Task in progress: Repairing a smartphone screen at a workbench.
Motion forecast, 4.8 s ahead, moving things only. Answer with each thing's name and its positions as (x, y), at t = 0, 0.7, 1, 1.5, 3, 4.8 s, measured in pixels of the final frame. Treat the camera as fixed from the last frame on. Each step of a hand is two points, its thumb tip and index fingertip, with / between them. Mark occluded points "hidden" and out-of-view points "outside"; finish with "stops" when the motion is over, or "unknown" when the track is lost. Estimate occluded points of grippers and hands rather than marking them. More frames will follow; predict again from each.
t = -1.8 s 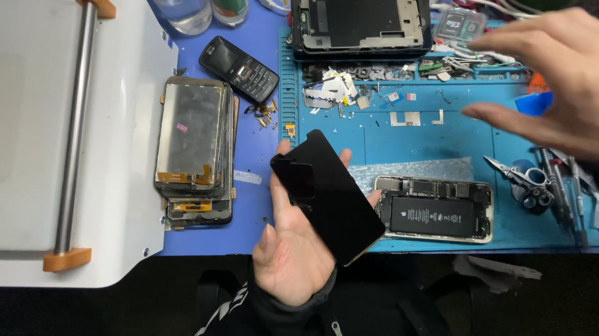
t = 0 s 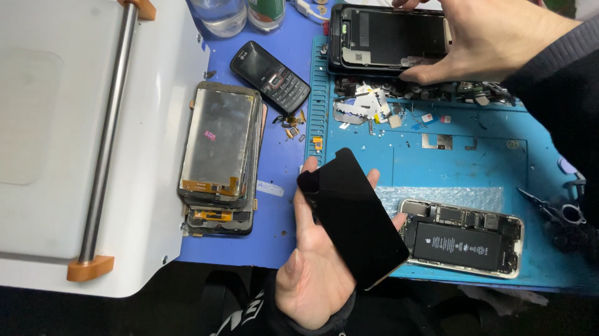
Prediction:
black phone display panel: (353, 218) (354, 219) (354, 213) (376, 207) (369, 202) (368, 208)
open phone body with battery: (461, 239) (461, 239) (461, 239) (461, 239) (477, 230) (418, 13)
metal screen backplate: (398, 37) (497, 129) (542, 172) outside (594, 222) (594, 222)
black-framed front glass: (396, 38) (494, 130) (537, 171) outside (583, 222) (583, 222)
left hand: (297, 259)/(313, 157) (298, 262)/(313, 157) (299, 254)/(311, 155) (337, 252)/(323, 149) (325, 248)/(314, 148) (308, 252)/(321, 145)

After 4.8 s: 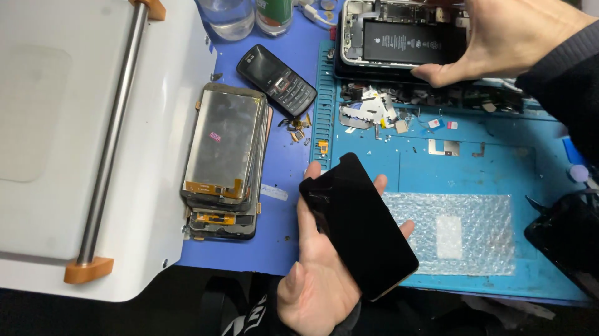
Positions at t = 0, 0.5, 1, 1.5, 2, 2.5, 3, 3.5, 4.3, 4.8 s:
black phone display panel: (358, 227) (353, 216) (354, 219) (355, 230) (391, 250) (429, 218) (432, 235) (458, 235) (578, 178) (534, 197)
open phone body with battery: (412, 35) (412, 35) (412, 35) (425, 69) hidden hidden hidden hidden hidden hidden
left hand: (295, 271)/(316, 162) (295, 257)/(313, 160) (293, 265)/(311, 158) (291, 294)/(297, 167) outside/(313, 191) (311, 305)/(327, 178) (331, 237)/(351, 184) (386, 264)/(379, 186) (382, 256)/(388, 197) (406, 286)/(398, 197)

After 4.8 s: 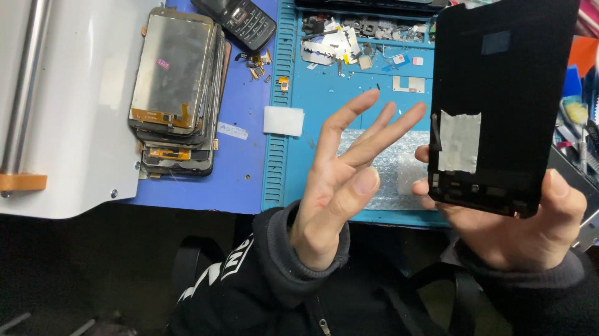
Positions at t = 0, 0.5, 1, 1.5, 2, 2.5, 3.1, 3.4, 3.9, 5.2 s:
black phone display panel: (501, 105) (498, 108) (495, 105) (490, 104) (489, 107) (483, 109) (481, 110) (491, 106) (490, 105) (432, 185)
left hand: (370, 177)/(368, 105) (381, 191)/(367, 104) (374, 201)/(383, 111) (372, 198)/(364, 105) (370, 199)/(367, 108) (384, 213)/(363, 112) (392, 217)/(354, 115) (368, 224)/(369, 169) (359, 292)/(384, 275) (309, 288)/(321, 91)
right hand: (557, 171)/(466, 118) (549, 175)/(464, 120) (545, 174)/(464, 118) (543, 171)/(460, 117) (538, 173)/(452, 122) (532, 172)/(454, 122) (545, 151)/(464, 121) (554, 142)/(468, 113) (506, 178)/(461, 138) outside/(504, 170)

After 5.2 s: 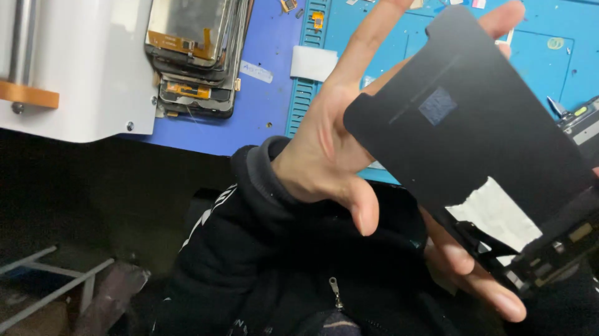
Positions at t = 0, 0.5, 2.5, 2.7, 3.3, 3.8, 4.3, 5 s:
black phone display panel: (482, 149) (451, 105) (482, 86) (481, 88) (471, 103) (472, 104) (484, 110) (491, 121)
left hand: (357, 236)/outside (429, 159)/(405, 12) (450, 159)/outside (459, 160)/outside (475, 166)/outside (459, 172)/outside (446, 159)/(417, 2) (466, 174)/(442, 23)
right hand: outside/(580, 137) outside/(456, 106) (520, 205)/outside (507, 196)/outside (519, 193)/outside (521, 187)/outside (528, 189)/outside (520, 192)/outside

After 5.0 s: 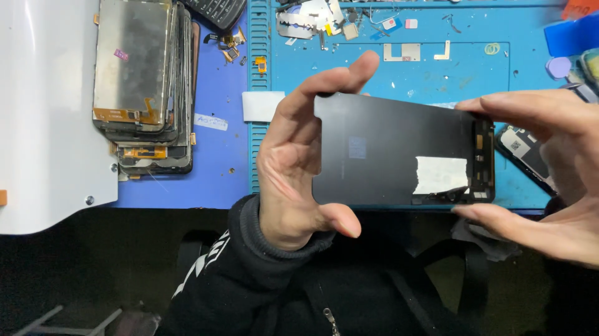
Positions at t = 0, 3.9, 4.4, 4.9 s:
black phone display panel: (404, 152) hidden hidden (519, 153)
metal screen backplate: (529, 154) outside outside (400, 11)
left hand: (356, 234)/(338, 70) (564, 113)/(560, 100) (578, 114)/(585, 97) (242, 35)/(224, 17)

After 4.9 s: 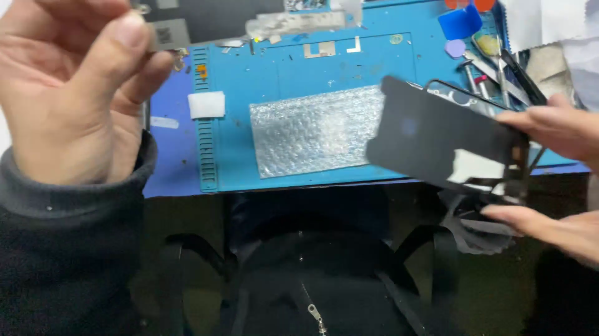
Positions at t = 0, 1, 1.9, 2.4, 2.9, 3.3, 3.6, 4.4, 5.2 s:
black phone display panel: (449, 140) (296, 116) stops
metal screen backplate: (253, 14) (229, 41) outside outside outside outside outside hidden hidden
left hand: (134, 34)/(119, 22) (155, 97)/(148, 79) (165, 100)/(141, 76) (200, 113)/(180, 91) (185, 102)/(161, 78) (184, 104)/(163, 78) (181, 103)/(159, 75) (196, 84)/(183, 69) (200, 104)/(161, 71)
right hand: (490, 202)/(528, 113) (296, 115)/outside outside outside outside outside outside (429, 54)/outside (478, 136)/(492, 46)

